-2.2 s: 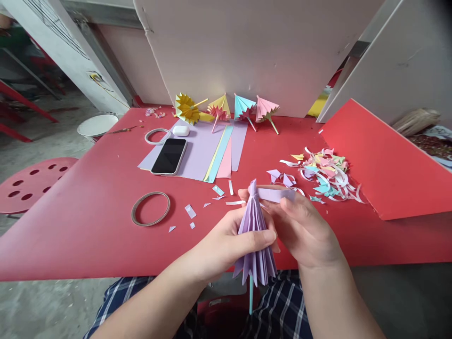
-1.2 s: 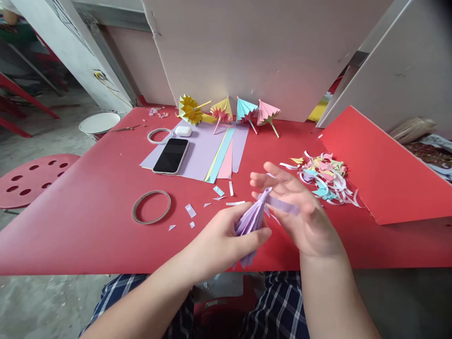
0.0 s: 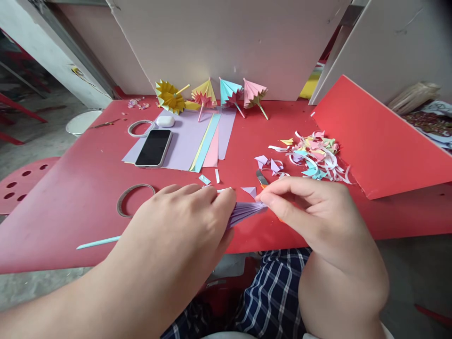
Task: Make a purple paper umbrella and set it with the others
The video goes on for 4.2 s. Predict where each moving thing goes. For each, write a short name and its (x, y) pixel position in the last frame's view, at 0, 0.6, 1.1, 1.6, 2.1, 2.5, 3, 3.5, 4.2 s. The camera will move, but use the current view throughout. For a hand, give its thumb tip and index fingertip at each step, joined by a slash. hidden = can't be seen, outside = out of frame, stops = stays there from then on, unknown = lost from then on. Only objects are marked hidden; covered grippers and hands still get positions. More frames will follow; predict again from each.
purple paper umbrella: (234, 215) (237, 215) (232, 212) (220, 215) (214, 218) (209, 220) (210, 222) (211, 224) (223, 232)
purple paper strip: hidden hidden (262, 220) (262, 219) (262, 228) (262, 230) (262, 234) (259, 235) (259, 253)
left hand: (228, 222)/(217, 223) (228, 225)/(213, 230) (225, 219)/(210, 225) (223, 219)/(205, 230) (213, 224)/(205, 235) (213, 230)/(200, 242) (218, 231)/(209, 237) (232, 230)/(210, 230) (249, 231)/(243, 230)
right hand: (266, 195)/(261, 204) (269, 198)/(262, 208) (265, 220)/(257, 200) (272, 218)/(255, 200) (277, 202)/(253, 202) (262, 204)/(249, 193) (264, 208)/(258, 218) (265, 206)/(256, 214) (273, 215)/(259, 228)

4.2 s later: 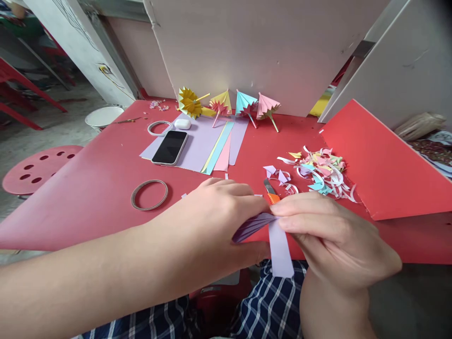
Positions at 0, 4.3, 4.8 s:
purple paper umbrella: (244, 230) (188, 207) (184, 208)
left hand: (267, 232)/(260, 230) (269, 250)/(263, 234) (264, 258)/(268, 235)

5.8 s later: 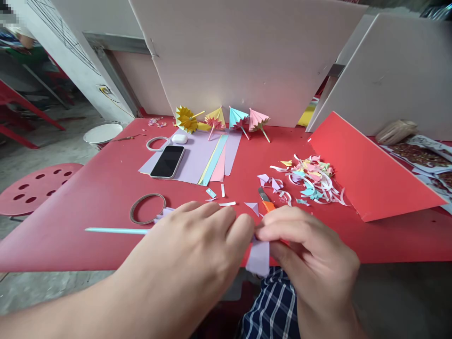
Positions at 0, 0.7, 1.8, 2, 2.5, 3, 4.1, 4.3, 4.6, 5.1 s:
purple paper umbrella: (167, 215) (206, 266) (226, 255) (220, 273) (227, 259) (222, 267) (230, 252) (229, 251) (228, 250) (229, 246)
purple paper strip: (258, 257) (238, 213) hidden hidden hidden (247, 217) (249, 219) (249, 221) (251, 226) (255, 230)
left hand: (231, 240)/(239, 244) (244, 264)/(250, 274) (236, 272)/(237, 266) (248, 291)/(241, 268) (241, 278)/(241, 268) (239, 296)/(236, 269) (251, 272)/(241, 262) (248, 261)/(239, 263) (245, 257)/(245, 257) (247, 254)/(242, 258)
right hand: (263, 243)/(260, 235) (245, 237)/(240, 233) (251, 244)/(242, 238) (246, 246)/(241, 244) (243, 241)/(240, 241) (245, 222)/(238, 219) (251, 219)/(249, 227) (253, 222)/(249, 228) (252, 231)/(249, 230) (255, 244)/(250, 231)

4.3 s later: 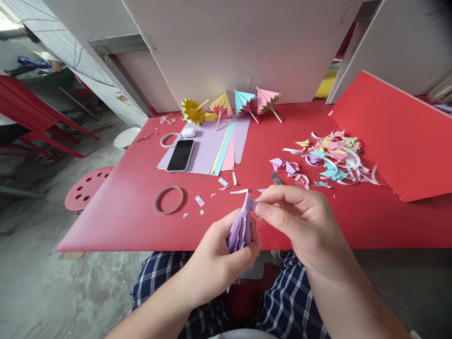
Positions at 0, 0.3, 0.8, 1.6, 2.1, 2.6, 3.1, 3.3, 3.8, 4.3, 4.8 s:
purple paper umbrella: (239, 235) (238, 234) (239, 231) (235, 259) (239, 260) (234, 248) (230, 250) (232, 251) (238, 249) (240, 243) (236, 245)
purple paper strip: (254, 205) (255, 210) (259, 214) (236, 215) (244, 219) (273, 232) (281, 235) (278, 235) (276, 224) (267, 212) (265, 211)
left hand: (259, 245)/(249, 246) (255, 241)/(255, 241) (258, 238)/(252, 242) (252, 293)/(248, 267) (259, 299)/(254, 272) (252, 271)/(248, 265) (247, 287)/(249, 284) (249, 286)/(249, 285) (251, 267)/(255, 277) (245, 261)/(245, 266) (247, 266)/(248, 267)
right hand: (258, 207)/(253, 213) (257, 215)/(252, 215) (259, 228)/(253, 215) (250, 210)/(246, 202) (258, 209)/(253, 200) (277, 212)/(263, 223) (281, 219)/(269, 228) (276, 220)/(268, 226) (278, 219)/(270, 221) (273, 212)/(268, 210) (273, 215)/(267, 203)

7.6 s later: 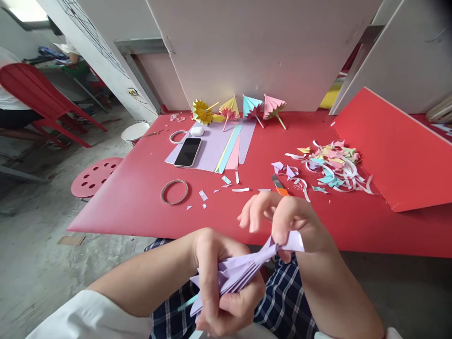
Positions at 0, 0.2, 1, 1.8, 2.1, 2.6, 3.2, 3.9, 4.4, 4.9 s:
purple paper umbrella: (232, 275) (239, 277) (261, 282) (261, 179) (268, 182) (275, 190) (254, 170) (245, 172) stops
purple paper strip: (291, 242) (288, 222) outside (354, 162) (353, 168) (364, 169) (374, 169) (405, 173) (402, 176) (403, 169)
right hand: (280, 256)/(281, 244) (291, 281)/(283, 233) (419, 295)/(405, 285) (353, 169)/(351, 160) (353, 169)/(352, 163) (367, 170)/(363, 168) (380, 170)/(378, 169) (420, 169)/(404, 175) (422, 170)/(415, 174) (409, 170)/(416, 159)

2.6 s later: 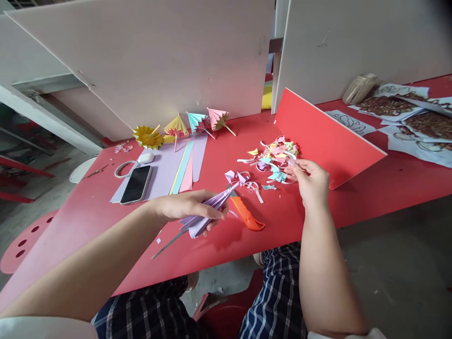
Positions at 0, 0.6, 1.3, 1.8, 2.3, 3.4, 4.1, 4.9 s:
purple paper umbrella: (205, 213) (207, 187) (197, 191) stops
purple paper strip: (292, 163) (297, 162) (316, 161) (314, 165) (314, 158) (246, 180) (215, 190) (172, 229)
light blue paper scrap: hidden hidden hidden hidden (255, 164) (183, 226) (180, 242) (164, 247)
left hand: (225, 217)/(219, 219) (217, 196)/(209, 180) (270, 174)/(275, 173) (278, 166)/(277, 168) (263, 169)/(262, 156) (190, 230)/(191, 217) (182, 242)/(192, 239) (170, 229)/(175, 234)
right hand: (293, 164)/(292, 162) (300, 162)/(301, 161) (323, 157)/(317, 162) (323, 158)/(323, 161) (316, 159)/(321, 147) (246, 177)/(251, 174) (214, 192)/(219, 183) (178, 229)/(165, 233)

